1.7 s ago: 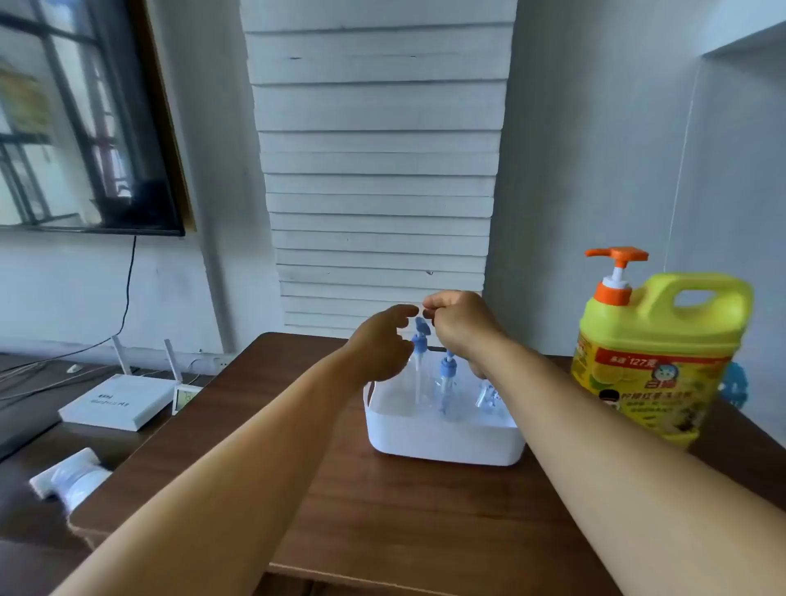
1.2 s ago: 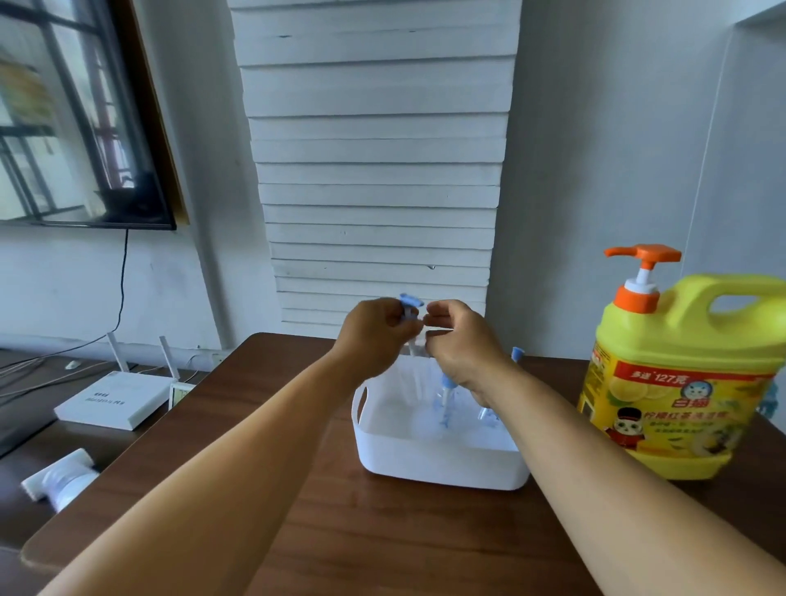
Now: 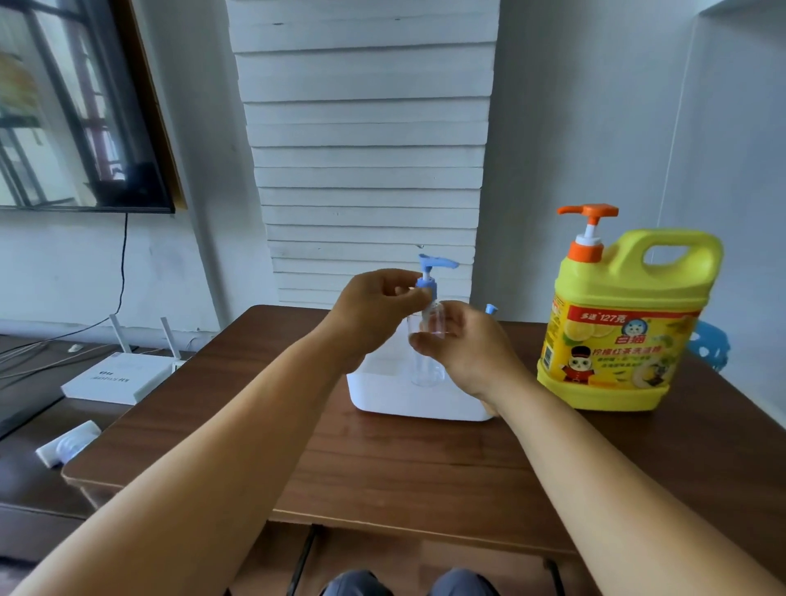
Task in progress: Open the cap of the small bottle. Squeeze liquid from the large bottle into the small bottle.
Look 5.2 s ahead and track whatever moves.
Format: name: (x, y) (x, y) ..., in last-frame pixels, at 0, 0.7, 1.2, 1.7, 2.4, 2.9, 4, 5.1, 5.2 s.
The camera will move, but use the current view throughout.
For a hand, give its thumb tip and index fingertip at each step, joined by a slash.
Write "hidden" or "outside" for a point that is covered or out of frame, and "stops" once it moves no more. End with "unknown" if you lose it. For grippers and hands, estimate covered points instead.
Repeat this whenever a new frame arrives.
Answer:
small clear plastic bottle: (426, 343) (419, 360) (423, 346) (410, 346) (456, 301) (525, 264) (535, 245) (538, 232) (536, 233)
blue pump head with tube: (427, 280) (354, 239) (324, 364) (336, 425) (356, 452) hidden hidden hidden hidden
left hand: (436, 289)/(439, 289) (366, 227)/(370, 233) (324, 354)/(332, 365) (341, 389)/(333, 405) (475, 296)/(471, 297) (541, 256)/(535, 235) (549, 245)/(545, 225) (552, 242)/(546, 218) (552, 241)/(545, 214)
right hand: (408, 328)/(417, 319) (401, 348)/(411, 343) (407, 331)/(418, 323) (393, 335)/(407, 324) (458, 304)/(459, 275) (574, 200)/(560, 180) (578, 216)/(559, 213) (583, 215)/(572, 208) (583, 216)/(571, 209)

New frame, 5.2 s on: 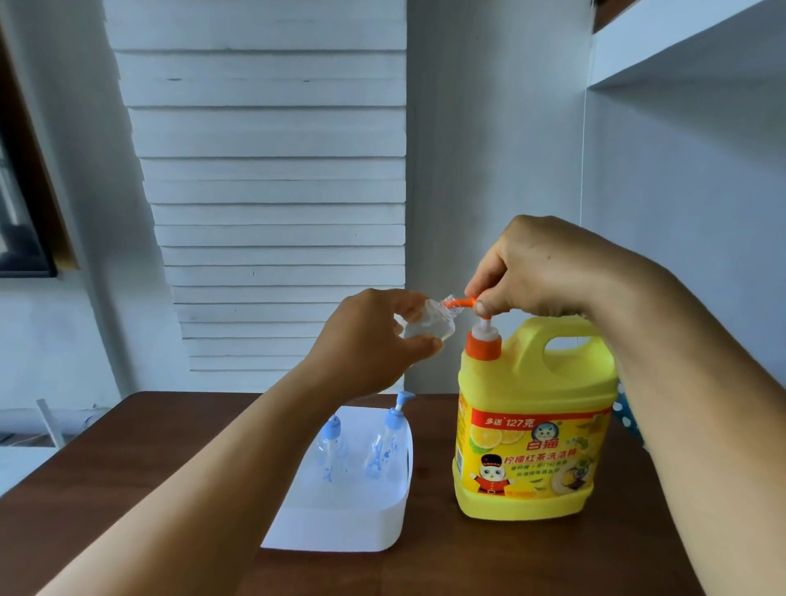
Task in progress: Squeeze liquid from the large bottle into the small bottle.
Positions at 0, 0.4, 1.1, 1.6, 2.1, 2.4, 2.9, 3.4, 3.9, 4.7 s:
left hand: (443, 336)/(437, 300) (442, 339)/(435, 301) (442, 342)/(436, 308) (442, 347)/(435, 312) (445, 337)/(437, 303) (444, 345)/(435, 310) (442, 337)/(434, 300) (443, 350)/(435, 318) stops
right hand: (472, 309)/(461, 299) (472, 311)/(461, 301) (471, 313)/(461, 301) (470, 321)/(458, 308) (471, 306)/(464, 297) (468, 313)/(461, 303) (469, 307)/(462, 298) (470, 326)/(461, 312) (471, 315)/(463, 302) (471, 316)/(464, 306)

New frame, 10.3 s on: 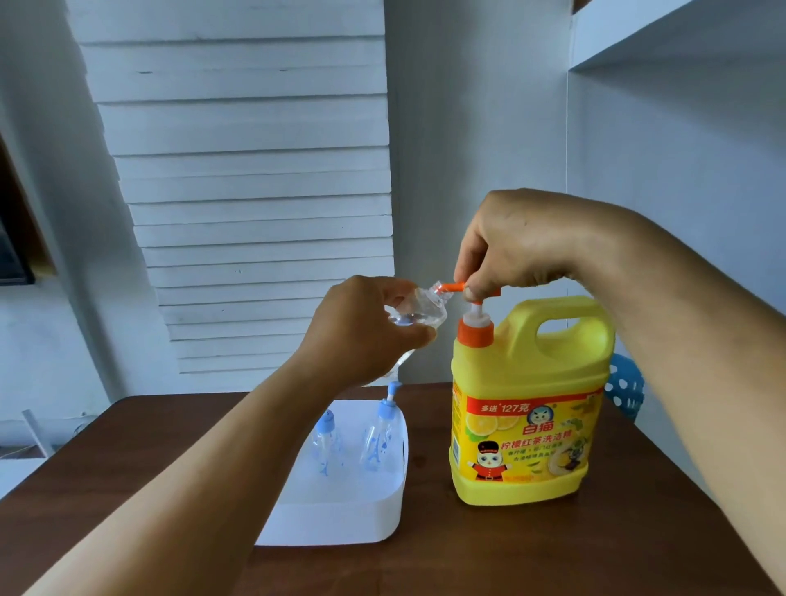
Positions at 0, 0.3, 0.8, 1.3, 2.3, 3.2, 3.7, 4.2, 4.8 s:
small clear plastic bottle: (415, 317) (415, 322) (415, 317) (415, 331) (415, 320) (416, 335) stops
orange pump of yellow detergent jug: (468, 288) (466, 290) (465, 288) (466, 302) (468, 290) (466, 305) stops
left hand: (435, 325)/(427, 292) (435, 330)/(428, 301) (435, 326)/(428, 295) (437, 336)/(430, 309) (434, 328)/(428, 294) (434, 339)/(429, 307) stops
right hand: (460, 294)/(452, 287) (459, 300)/(453, 292) (460, 296)/(453, 290) (459, 311)/(451, 303) (461, 298)/(454, 291) (458, 314)/(451, 303) (460, 314)/(452, 305) (460, 318)/(451, 306) (459, 308)/(453, 299)

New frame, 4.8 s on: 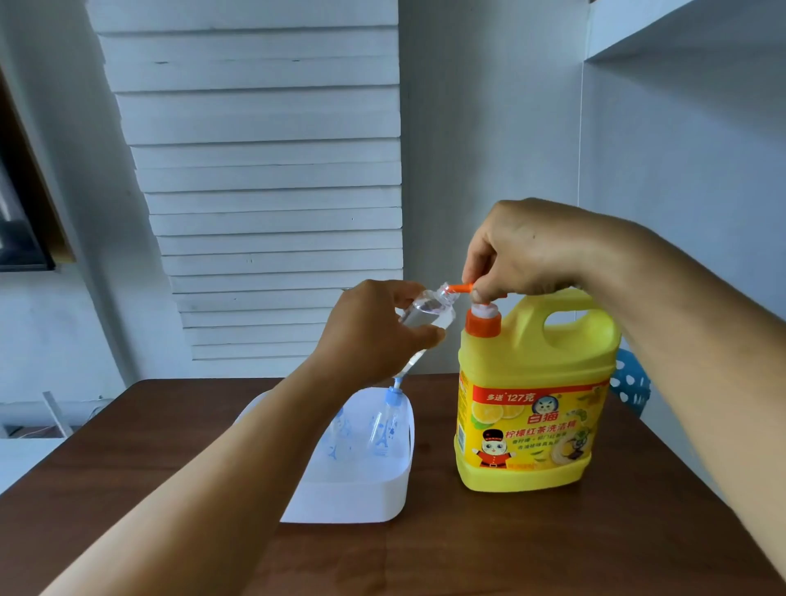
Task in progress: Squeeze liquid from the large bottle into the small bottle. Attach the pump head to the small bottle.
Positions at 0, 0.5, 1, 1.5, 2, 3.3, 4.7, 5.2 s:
small clear plastic bottle: (424, 323) (421, 328) (423, 328) (433, 344) (424, 340) (219, 479) (289, 485) (300, 466)
blue pump head with tube: hidden hidden hidden hidden (191, 527) (191, 527) (169, 311) (283, 397)
left hand: (446, 326)/(438, 292) (445, 329)/(435, 295) (443, 329)/(434, 296) (460, 337)/(435, 313) (450, 328)/(424, 309) (192, 476)/(164, 520) (176, 285)/(179, 288) (288, 381)/(309, 379)
right hand: (468, 297)/(462, 289) (468, 301)/(461, 293) (470, 304)/(460, 297) (469, 279)/(460, 275) (470, 275)/(461, 273) (205, 508)/(213, 467) (271, 507)/(273, 454) (280, 483)/(285, 440)

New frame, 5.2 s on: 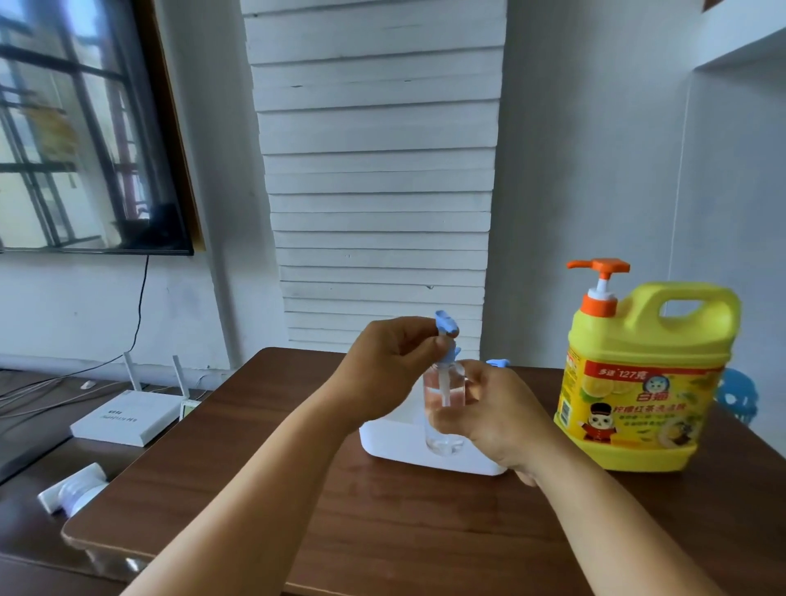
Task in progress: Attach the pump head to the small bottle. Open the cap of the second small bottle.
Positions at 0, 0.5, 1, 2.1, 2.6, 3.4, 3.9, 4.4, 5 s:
small clear plastic bottle: (445, 406) (439, 396) (434, 393) (399, 390) (399, 398) stops
blue pump head with tube: (446, 344) (439, 327) (438, 324) (399, 349) (395, 356) stops
small clear bottle with blue print: hidden hidden hidden (440, 403) (438, 385) (453, 376) (453, 388) (472, 401) (481, 387)
blue pump head with tube: hidden hidden hidden (445, 369) (444, 355) (448, 327) (450, 336) (452, 283) (428, 495)
left hand: (445, 334)/(461, 335) (452, 326)/(426, 311) (447, 326)/(438, 342) (405, 348)/(409, 348) (417, 347)/(396, 296) (481, 333)/(451, 325) (480, 347)/(450, 342) (454, 282)/(451, 277) (427, 488)/(437, 474)
right hand: (428, 417)/(427, 387) (421, 399)/(420, 374) (416, 396)/(413, 371) (454, 365)/(441, 338) (445, 339)/(433, 338) (427, 378)/(436, 362) (428, 395)/(438, 363) (455, 404)/(468, 394) (461, 384)/(476, 358)

